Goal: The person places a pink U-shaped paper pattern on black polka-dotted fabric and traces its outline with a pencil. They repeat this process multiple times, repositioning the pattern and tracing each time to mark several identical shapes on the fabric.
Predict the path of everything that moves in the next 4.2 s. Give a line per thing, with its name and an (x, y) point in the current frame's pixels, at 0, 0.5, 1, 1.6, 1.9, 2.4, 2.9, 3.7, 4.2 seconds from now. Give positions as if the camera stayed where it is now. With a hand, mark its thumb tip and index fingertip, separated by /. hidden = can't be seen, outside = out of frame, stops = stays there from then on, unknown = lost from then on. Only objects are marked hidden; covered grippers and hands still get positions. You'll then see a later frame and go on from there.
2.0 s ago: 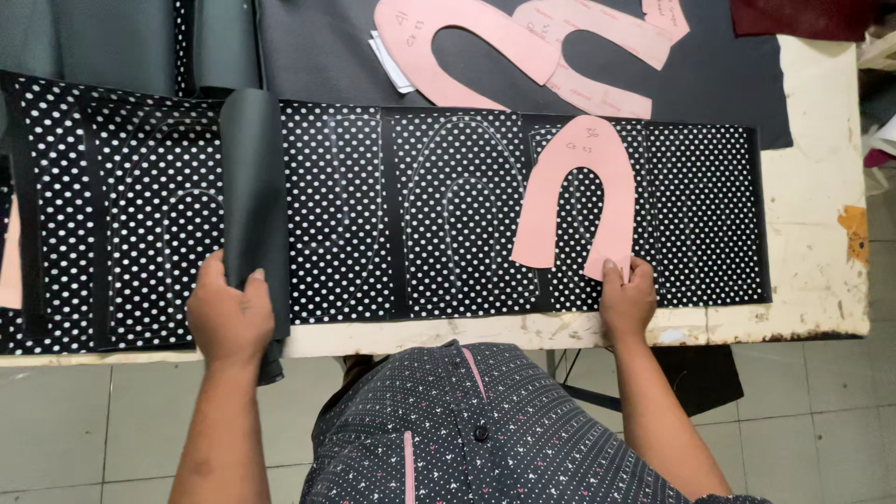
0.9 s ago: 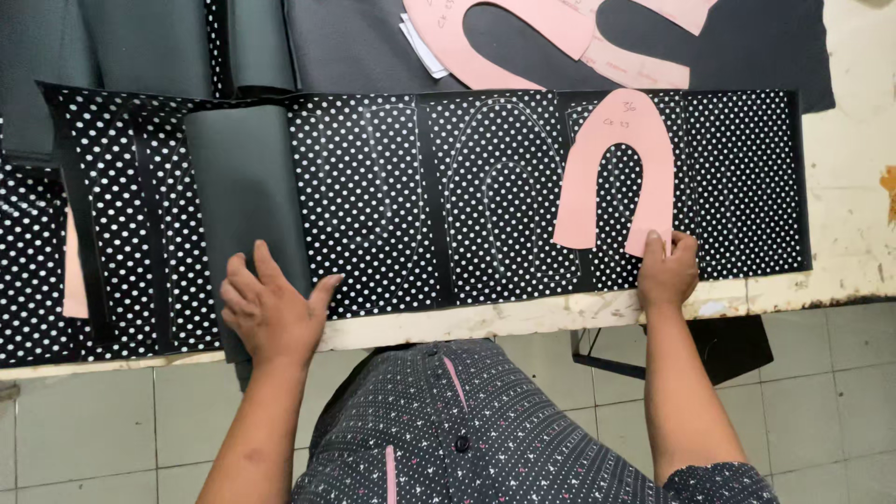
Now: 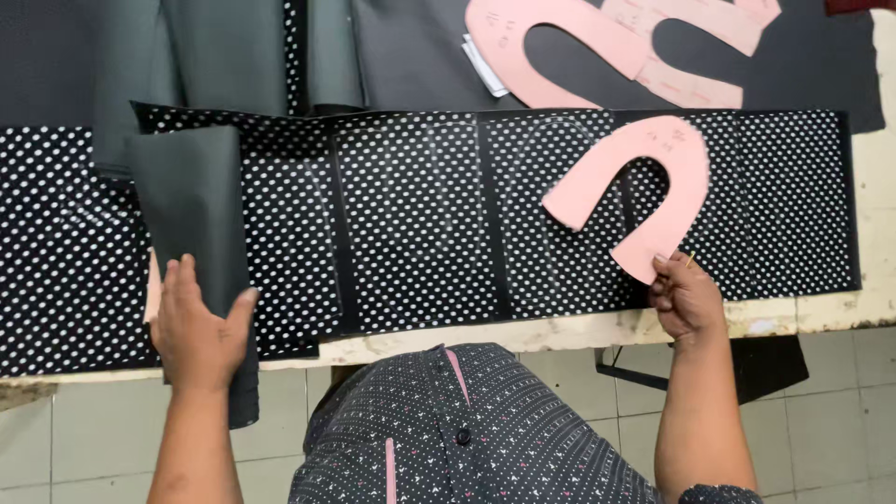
pink U-shaped paper pattern marked 36: (655, 147) (524, 256) (427, 283) (430, 279) stops
thin marking pencil: (689, 262) (596, 218) (493, 170) (505, 232) (511, 259) hidden hidden hidden hidden
left hand: (254, 290)/(179, 254) (264, 292)/(190, 254) (386, 297)/(356, 229) (394, 302)/(365, 232) (395, 298)/(366, 232) stops
right hand: (657, 256)/(654, 254) (582, 193)/(573, 178) (466, 181)/(479, 137) (485, 251)/(493, 237) (480, 265)/(487, 240) (468, 296)/(480, 233) (464, 296)/(487, 229) (468, 280)/(488, 228) (461, 261)/(494, 209)

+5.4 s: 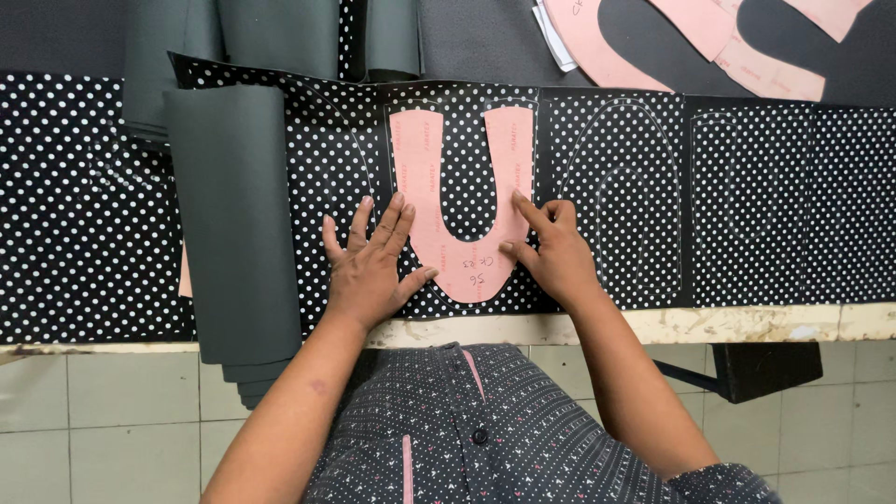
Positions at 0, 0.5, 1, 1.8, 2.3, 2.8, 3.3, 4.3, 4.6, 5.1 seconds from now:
thin marking pencil: hidden hidden hidden (550, 159) (489, 152) (547, 209) hidden hidden hidden hidden
right hand: (503, 248)/(517, 194) (505, 251)/(498, 170) (507, 252)/(498, 170) (540, 165)/(548, 169) (494, 112)/(484, 138) (532, 237)/(539, 188) (531, 245)/(535, 198) (520, 251)/(534, 194) stops

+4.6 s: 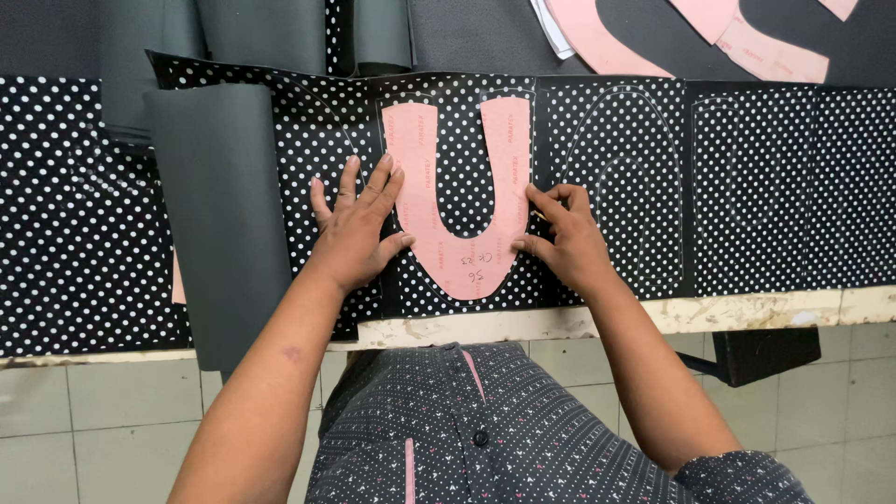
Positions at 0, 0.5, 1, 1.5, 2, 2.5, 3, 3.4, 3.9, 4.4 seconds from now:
thin marking pencil: hidden hidden hidden hidden hidden hidden hidden hidden (454, 107) (448, 130)
left hand: (411, 241)/(400, 174) (407, 241)/(397, 171) (418, 258)/(414, 189) (418, 257)/(416, 186) (420, 256)/(410, 179) (419, 256)/(407, 176) (421, 257)/(409, 175) (417, 238)/(415, 167) (418, 240)/(432, 132) (418, 245)/(431, 137)
right hand: (515, 244)/(530, 189) (514, 244)/(527, 188) (514, 244)/(531, 188) (513, 245)/(530, 184) (513, 247)/(523, 188) (513, 246)/(523, 188) (514, 247)/(523, 188) (519, 166)/(519, 171) (462, 102)/(455, 100) (455, 137)/(452, 130)

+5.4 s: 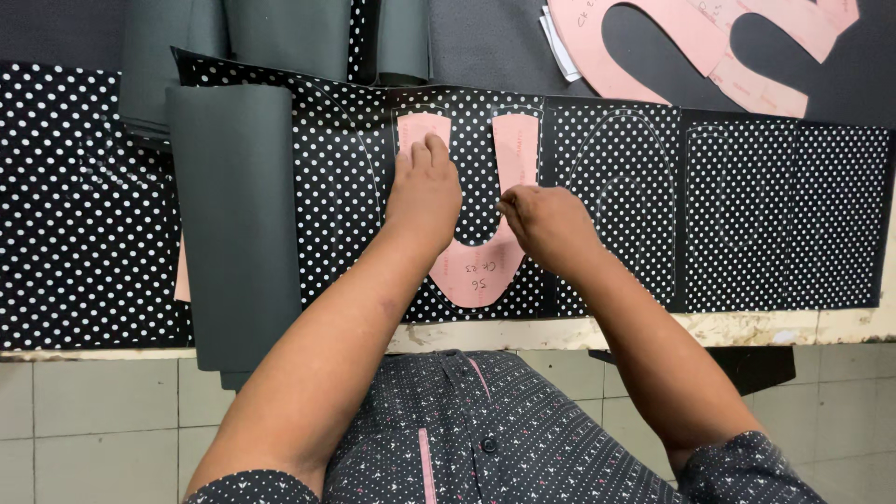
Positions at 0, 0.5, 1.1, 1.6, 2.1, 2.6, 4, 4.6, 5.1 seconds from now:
thin marking pencil: (501, 207) (495, 230) (509, 213) (504, 187) (497, 118) (499, 112) (496, 305) (430, 258) (413, 214)
left hand: (433, 206)/(433, 165) (439, 197)/(442, 155) (433, 204)/(437, 169) (454, 202)/(467, 176) (448, 223)/(499, 171) (446, 221)/(500, 170) (440, 212)/(484, 162) (426, 221)/(439, 173) (426, 189)/(440, 174)
right hand: (497, 206)/(508, 209) (493, 226)/(500, 227) (513, 210)/(516, 207) (505, 189)/(510, 189) (495, 117)/(501, 116) (497, 106)/(501, 105) (500, 312)/(500, 304) (432, 261)/(435, 254) (418, 220)/(418, 211)

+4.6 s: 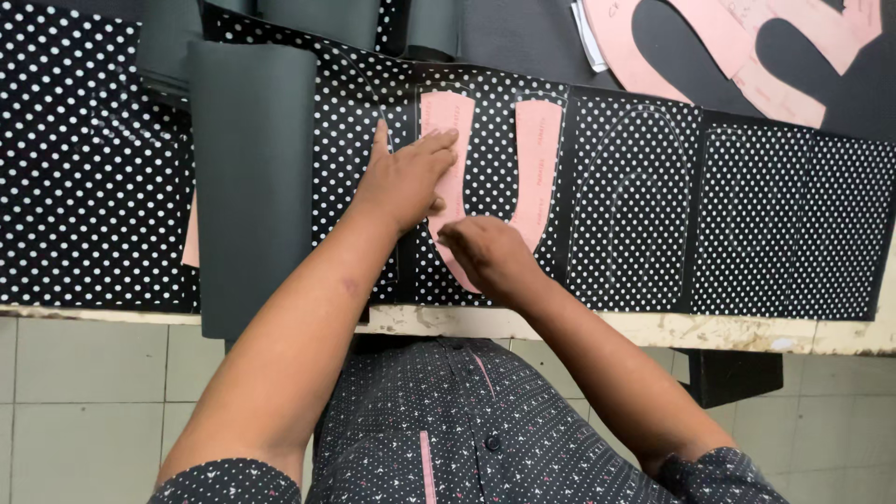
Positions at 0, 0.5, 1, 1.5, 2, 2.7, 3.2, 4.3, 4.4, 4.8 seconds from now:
pink U-shaped paper pattern marked 36: (490, 259) (477, 264) (498, 249) (498, 248) (493, 249) (489, 247) (483, 236) stops
loose roll of dark green material: (253, 192) (253, 192) (253, 192) (253, 192) (253, 192) (253, 192) (256, 222) (273, 203) (273, 203) (251, 195)
black polka-dot fabric strip with traced panels: (563, 199) (563, 199) (563, 199) (563, 199) (563, 199) (563, 199) (555, 190) (573, 197) (574, 196) (554, 178)
black polka-dot fabric sheet: (92, 161) (92, 161) (92, 161) (92, 161) (92, 161) (92, 161) (92, 161) (16, 71) (8, 66) outside
thin marking pencil: (441, 241) (427, 195) (462, 146) (427, 163) (426, 84) (485, 94) hidden hidden hidden hidden
left hand: (437, 204)/(454, 156) (441, 172)/(456, 157) (472, 200)/(467, 177) (473, 207)/(476, 180) (452, 176)/(464, 147) (449, 176)/(447, 157) (321, 117)/(283, 71) (137, 205)/(74, 194) (148, 227)/(102, 215) (240, 237)/(212, 219)
right hand: (443, 244)/(446, 238) (431, 201)/(432, 193) (472, 153)/(471, 147) (421, 152)/(429, 154) (419, 69)/(427, 69) (480, 84)/(487, 81) (418, 56)/(481, 13) (553, 205)/(586, 200) (568, 237)/(603, 236) (537, 259)/(592, 224)

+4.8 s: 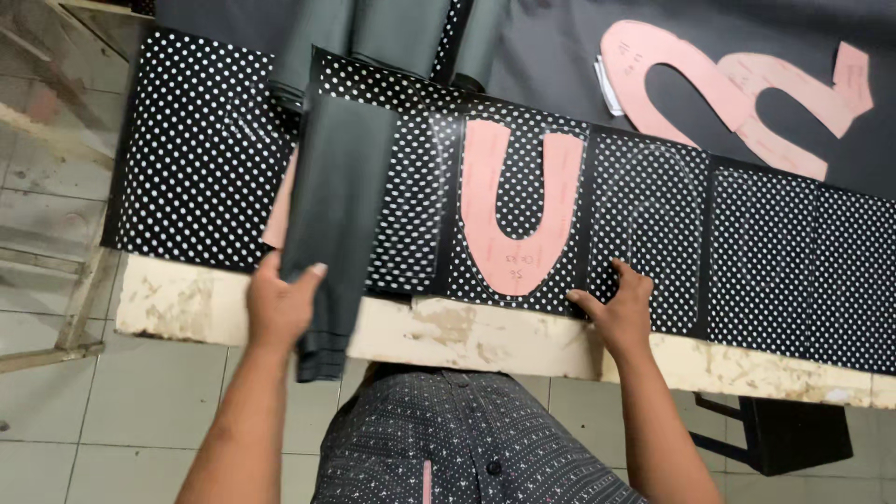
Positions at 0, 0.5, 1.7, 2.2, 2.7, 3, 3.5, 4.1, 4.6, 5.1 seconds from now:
pink U-shaped paper pattern marked 36: (517, 253) (517, 253) (517, 253) (517, 253) (517, 253) (529, 295) (533, 303) (436, 182) (371, 173) (388, 186)
loose roll of dark green material: (335, 231) (223, 226) (215, 228) stops
black polka-dot fabric strip with traced panels: (584, 224) (590, 228) (592, 235) (589, 235) (591, 254) stops
left hand: (320, 267)/(297, 253) (190, 258)/(147, 242) (316, 302)/(316, 293) (310, 290)/(291, 278) (392, 308)/(388, 266) (414, 285)/(419, 244) (381, 291)/(383, 253) (332, 284)/(336, 264) (327, 269)/(305, 240) (340, 270)/(329, 249)
right hand: (571, 296)/(620, 264) (592, 303)/(630, 272) (712, 309)/(719, 316) (732, 310)/(744, 318) (584, 265)/(616, 253) (546, 243)/(600, 234) (554, 248)/(588, 243) (518, 254)/(509, 242) (444, 233)/(453, 218) (443, 243)/(451, 230)

